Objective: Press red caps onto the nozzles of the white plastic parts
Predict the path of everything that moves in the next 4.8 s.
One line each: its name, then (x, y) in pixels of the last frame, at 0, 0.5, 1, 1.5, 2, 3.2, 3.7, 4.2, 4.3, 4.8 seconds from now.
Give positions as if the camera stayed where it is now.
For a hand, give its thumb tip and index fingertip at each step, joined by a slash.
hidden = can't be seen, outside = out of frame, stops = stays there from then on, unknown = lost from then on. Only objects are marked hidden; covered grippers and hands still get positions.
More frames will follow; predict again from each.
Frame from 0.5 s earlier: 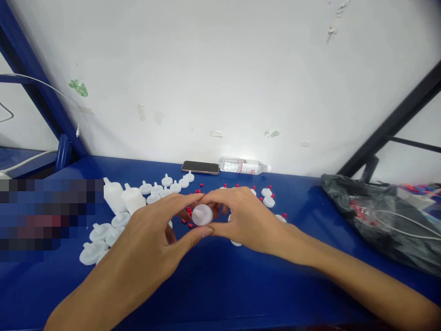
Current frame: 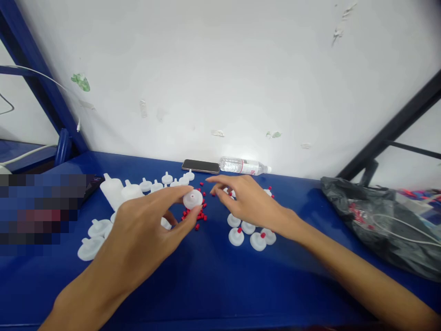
white plastic nozzle lid: (193, 199) (184, 196) (188, 206) (191, 204) (205, 209) (198, 216) (222, 215) stops
white plastic nozzle lid: hidden hidden hidden hidden hidden hidden hidden (183, 220) (192, 217) (178, 204)
small red cap: hidden hidden (209, 191) (202, 199) hidden hidden hidden hidden hidden hidden
left hand: (191, 205)/(196, 195) (190, 202)/(190, 188) (193, 209)/(193, 199) (199, 209)/(197, 195) (206, 218)/(206, 199) (202, 216)/(202, 206) (168, 206)/(169, 205) (176, 212)/(177, 221) (184, 210)/(186, 217) (192, 206)/(189, 201)

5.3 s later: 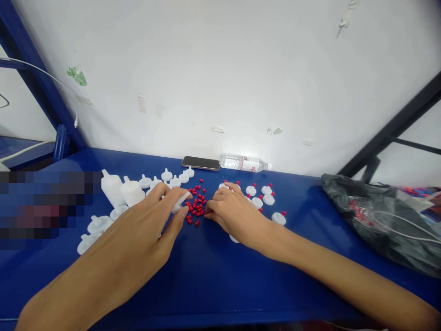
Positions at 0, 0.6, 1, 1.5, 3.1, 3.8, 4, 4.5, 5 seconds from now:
white plastic nozzle lid: (179, 202) (180, 208) (183, 203) (188, 197) (223, 225) stops
white plastic nozzle lid: hidden hidden hidden hidden (160, 231) (178, 205) (166, 204) (174, 215) (182, 215)
small red cap: hidden (201, 201) (198, 195) hidden (226, 218) hidden hidden hidden hidden
left hand: (188, 205)/(190, 199) (185, 211)/(187, 198) (192, 206)/(193, 196) (189, 202)/(199, 175) (165, 215)/(163, 232) (189, 201)/(185, 210) (181, 202)/(173, 206) (182, 218)/(178, 210) (195, 219)/(191, 211)
right hand: (207, 214)/(214, 218) (203, 201)/(204, 207) (199, 197)/(195, 202) (193, 206)/(196, 185) (217, 225)/(210, 220) (192, 229)/(193, 216) (198, 226)/(198, 226) (194, 212)/(200, 212) (191, 227)/(199, 208)

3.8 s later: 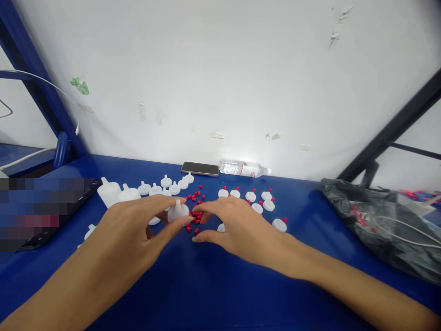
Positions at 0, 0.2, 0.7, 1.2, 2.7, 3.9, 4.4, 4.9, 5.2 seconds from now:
white plastic nozzle lid: (178, 213) (165, 212) (173, 224) (182, 224) (200, 229) (219, 250) stops
white plastic nozzle lid: hidden hidden hidden hidden hidden (178, 246) (187, 225) (171, 236) (169, 245)
small red cap: hidden hidden (193, 219) (199, 218) hidden (223, 241) stops
left hand: (188, 210)/(185, 219) (180, 210)/(173, 214) (182, 227)/(178, 218) (194, 228)/(191, 219) (205, 230)/(217, 218) (169, 237)/(173, 246) (194, 229)/(198, 223) (177, 237)/(175, 232) (176, 246)/(171, 237)
right hand: (192, 237)/(192, 224) (198, 234)/(198, 234) (194, 221)/(200, 221) (190, 237)/(198, 217) (194, 236)/(181, 212) (183, 271)/(189, 232) (186, 245)/(187, 234) (198, 179)/(206, 182) (187, 184)/(193, 181)

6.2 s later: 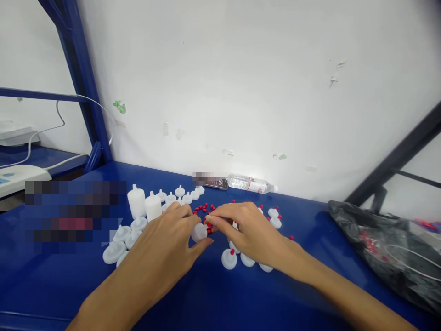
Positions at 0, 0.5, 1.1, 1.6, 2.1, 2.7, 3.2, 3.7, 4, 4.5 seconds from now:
white plastic nozzle lid: (199, 233) (208, 226) (207, 231) (225, 240) (229, 241) stops
white plastic nozzle lid: hidden hidden hidden hidden hidden (189, 252) (196, 247) (197, 232) (198, 230) (202, 230)
small red cap: (206, 221) (215, 221) (213, 223) (222, 230) (230, 236) hidden hidden hidden hidden hidden
left hand: (204, 235)/(199, 233) (219, 227)/(208, 225) (208, 231)/(204, 232) (162, 196)/(164, 198) (165, 215)/(164, 224) (183, 248)/(181, 254) (190, 247)/(188, 254) (194, 235)/(195, 236) (196, 230)/(194, 234) (198, 230)/(194, 234)
right hand: (208, 217)/(211, 234) (208, 211)/(197, 209) (205, 227)/(210, 225) (221, 235)/(224, 238) (221, 223)/(225, 231) (214, 225)/(213, 232) (214, 226)/(216, 233) (205, 224)/(205, 230) (205, 221)/(206, 226) (207, 219)/(206, 224)

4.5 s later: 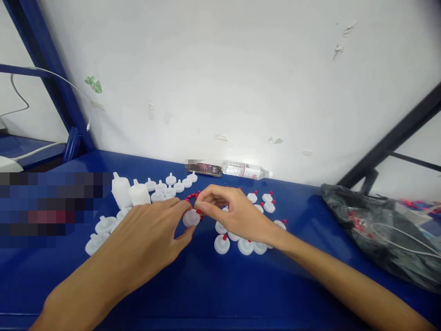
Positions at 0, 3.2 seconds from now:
right hand: (196, 207)/(195, 212) (194, 220)/(194, 223)

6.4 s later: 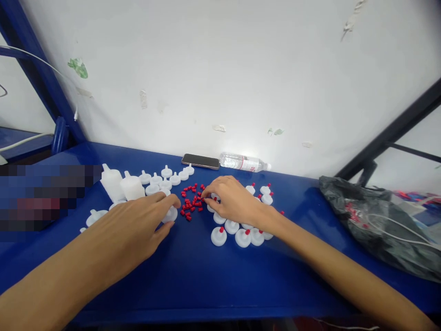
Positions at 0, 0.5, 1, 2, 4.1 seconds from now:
white plastic nozzle lid: hidden (175, 204) (179, 204) (191, 204) (213, 224)
right hand: (207, 198)/(203, 202) (209, 200)/(209, 205) (211, 196)/(199, 194) (194, 208)/(181, 187) (195, 208)/(204, 212)

